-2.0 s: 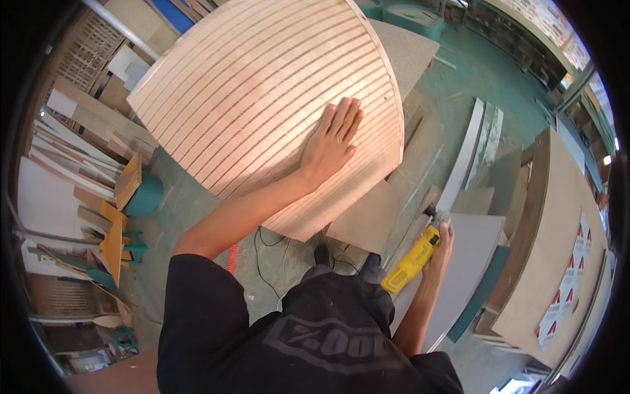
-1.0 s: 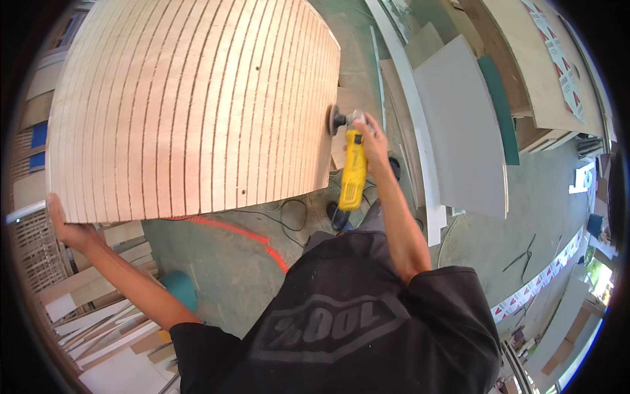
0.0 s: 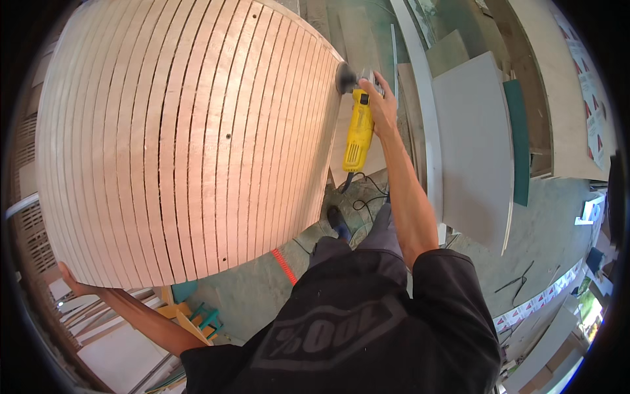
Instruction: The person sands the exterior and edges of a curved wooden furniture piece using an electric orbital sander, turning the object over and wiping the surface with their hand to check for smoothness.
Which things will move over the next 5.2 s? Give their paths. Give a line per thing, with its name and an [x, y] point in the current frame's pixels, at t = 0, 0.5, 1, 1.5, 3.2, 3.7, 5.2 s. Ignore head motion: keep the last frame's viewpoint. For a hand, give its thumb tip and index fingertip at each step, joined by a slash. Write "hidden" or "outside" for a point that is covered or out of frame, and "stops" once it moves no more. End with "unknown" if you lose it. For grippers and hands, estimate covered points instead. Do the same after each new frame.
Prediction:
yellow electric sander: [360, 126] [346, 210] [347, 242] [351, 243] [357, 115] [347, 248] [346, 160]
curved slatted wooden furniture piece: [187, 138] [192, 150] [187, 143] [190, 145] [190, 159] [188, 146] [182, 148]
left hand: [61, 264]/[65, 241] [52, 232]/[55, 212] [52, 230]/[54, 216] [53, 238]/[54, 224] [68, 281]/[68, 257] [56, 245]/[55, 229] [63, 257]/[64, 233]
right hand: [362, 83]/[371, 74] [349, 171]/[359, 153] [350, 208]/[361, 189] [351, 206]/[362, 187] [350, 72]/[356, 62] [345, 213]/[356, 190] [336, 109]/[348, 88]

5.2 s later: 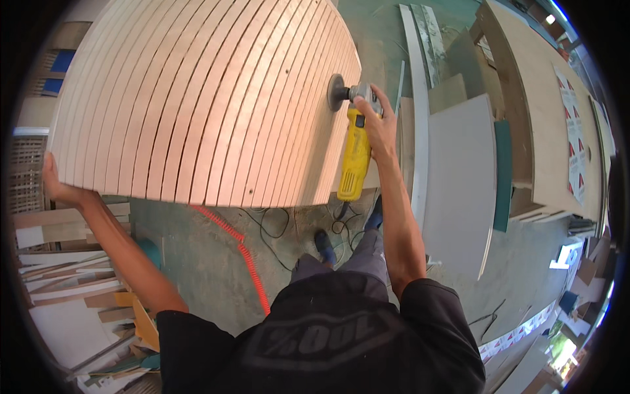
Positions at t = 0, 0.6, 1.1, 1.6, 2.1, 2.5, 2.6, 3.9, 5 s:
yellow electric sander: [355, 150] [327, 253] [347, 169] [365, 90] [330, 202] [338, 158] [354, 121] [347, 125] [259, 145]
curved slatted wooden furniture piece: [207, 103] [221, 77] [212, 88] [205, 123] [217, 106] [214, 104] [214, 104] [238, 98] [226, 85]
left hand: [49, 157]/[60, 135] [54, 127]/[62, 112] [53, 155]/[64, 135] [49, 183]/[63, 156] [50, 158]/[61, 133] [52, 155]/[63, 130] [51, 162]/[64, 135] [55, 151]/[63, 128] [61, 153]/[69, 139]
right hand: [359, 102]/[369, 91] [329, 218]/[344, 193] [342, 125]/[356, 104] [359, 50]/[368, 41] [315, 205]/[327, 165] [318, 160]/[329, 117] [335, 103]/[348, 68] [317, 112]/[323, 63] [260, 167]/[225, 120]

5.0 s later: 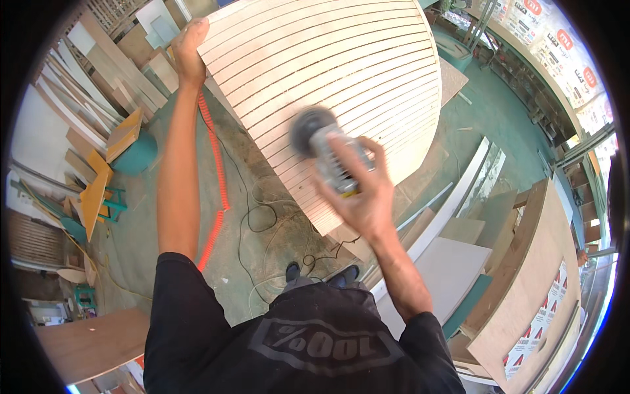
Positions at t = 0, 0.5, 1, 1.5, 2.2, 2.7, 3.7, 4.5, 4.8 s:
yellow electric sander: [340, 167] [406, 130] [377, 103] [426, 250] [405, 320] [402, 327] [401, 310] [390, 211] [393, 208]
curved slatted wooden furniture piece: [330, 98] [331, 97] [326, 92] [320, 100] [320, 100] [320, 100] [320, 100] [306, 91] [301, 94]
left hand: [200, 23]/[213, 21] [205, 21]/[217, 21] [202, 22]/[216, 21] [336, 128]/[340, 74] [337, 218]/[355, 207] [386, 181]/[402, 172] [429, 123]/[442, 94] outside outside
right hand: [326, 178]/[336, 136] [378, 108]/[397, 70] [351, 94]/[371, 54] [449, 220]/[458, 214] [438, 306]/[442, 307] [431, 309]/[436, 311] [430, 289]/[434, 286] [418, 190]/[421, 190] [419, 187]/[424, 187]

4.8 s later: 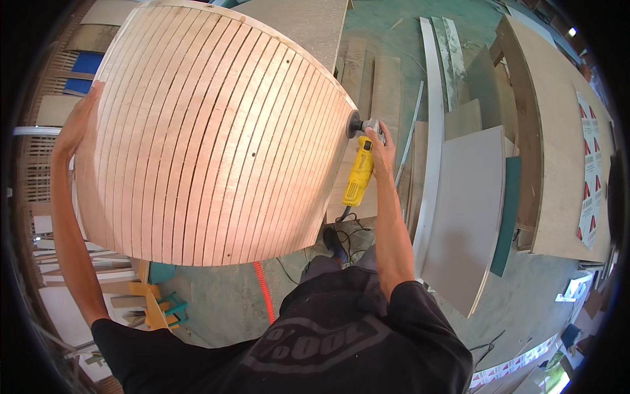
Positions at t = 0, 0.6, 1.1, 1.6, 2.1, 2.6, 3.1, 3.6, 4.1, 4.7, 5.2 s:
yellow electric sander: [360, 167] [351, 153] [342, 131] [340, 128] [400, 152] [340, 113] [302, 65] [232, 48] [347, 163] [357, 183] [319, 195]
curved slatted wooden furniture piece: [212, 136] [211, 133] [216, 123] [218, 116] [221, 120] [213, 122] [207, 125] [202, 129] [216, 113] [212, 117] [209, 117]
left hand: [95, 83]/[104, 91] [103, 79]/[113, 79] [79, 118]/[105, 108] [87, 131]/[111, 116] [81, 136]/[101, 126] [81, 137]/[102, 123] [83, 136]/[108, 123] [85, 127]/[110, 125] [83, 124]/[102, 114] [76, 133]/[96, 119] [83, 123]/[104, 110]
right hand: [368, 129]/[377, 122] [353, 105]/[367, 93] [328, 73]/[348, 54] [314, 65]/[338, 40] [400, 95]/[411, 87] [323, 56]/[345, 40] [248, 8]/outside [159, 21]/outside [339, 112]/[358, 94] [362, 145]/[373, 135] [302, 143]/[328, 112]

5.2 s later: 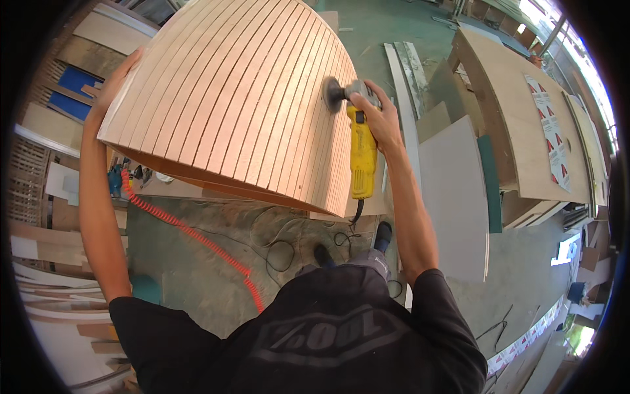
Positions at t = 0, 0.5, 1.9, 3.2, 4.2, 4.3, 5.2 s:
yellow electric sander: [361, 146] [363, 169] [353, 209] [354, 250] [278, 222] [273, 221] [363, 160]
curved slatted wooden furniture piece: [236, 103] [236, 107] [235, 105] [243, 122] [240, 115] [241, 112] [223, 117]
left hand: [138, 52]/[157, 55] [136, 50]/[155, 53] [147, 45]/[169, 51] [132, 48]/[150, 50] [154, 52]/[179, 49] [155, 55]/[179, 49] [122, 118]/[125, 87]
right hand: [354, 97]/[362, 84] [354, 123]/[363, 110] [342, 164]/[356, 140] [354, 212]/[366, 188] [226, 172]/[252, 113] [218, 170]/[245, 109] [338, 81]/[346, 65]

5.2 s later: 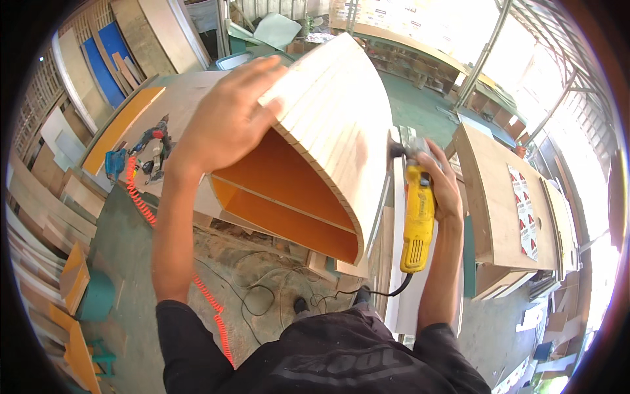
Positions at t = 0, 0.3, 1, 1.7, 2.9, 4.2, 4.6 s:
yellow electric sander: [417, 210] [428, 266] [446, 304] [448, 309] [443, 291] [427, 324] [424, 311]
curved slatted wooden furniture piece: [310, 148] [336, 141] [336, 141] [336, 141] [287, 167] [350, 184] [338, 167]
left hand: [280, 96]/[274, 72] [327, 136]/[326, 94] [324, 76]/[314, 48] [368, 164]/[371, 140] [347, 286]/[342, 273] [356, 226]/[352, 222] [356, 225]/[350, 221]
right hand: [422, 156]/[418, 146] [437, 244]/[426, 245] [459, 291]/[456, 291] [462, 293]/[452, 293] [451, 271]/[441, 273] [439, 304]/[425, 310] [437, 293]/[423, 300]

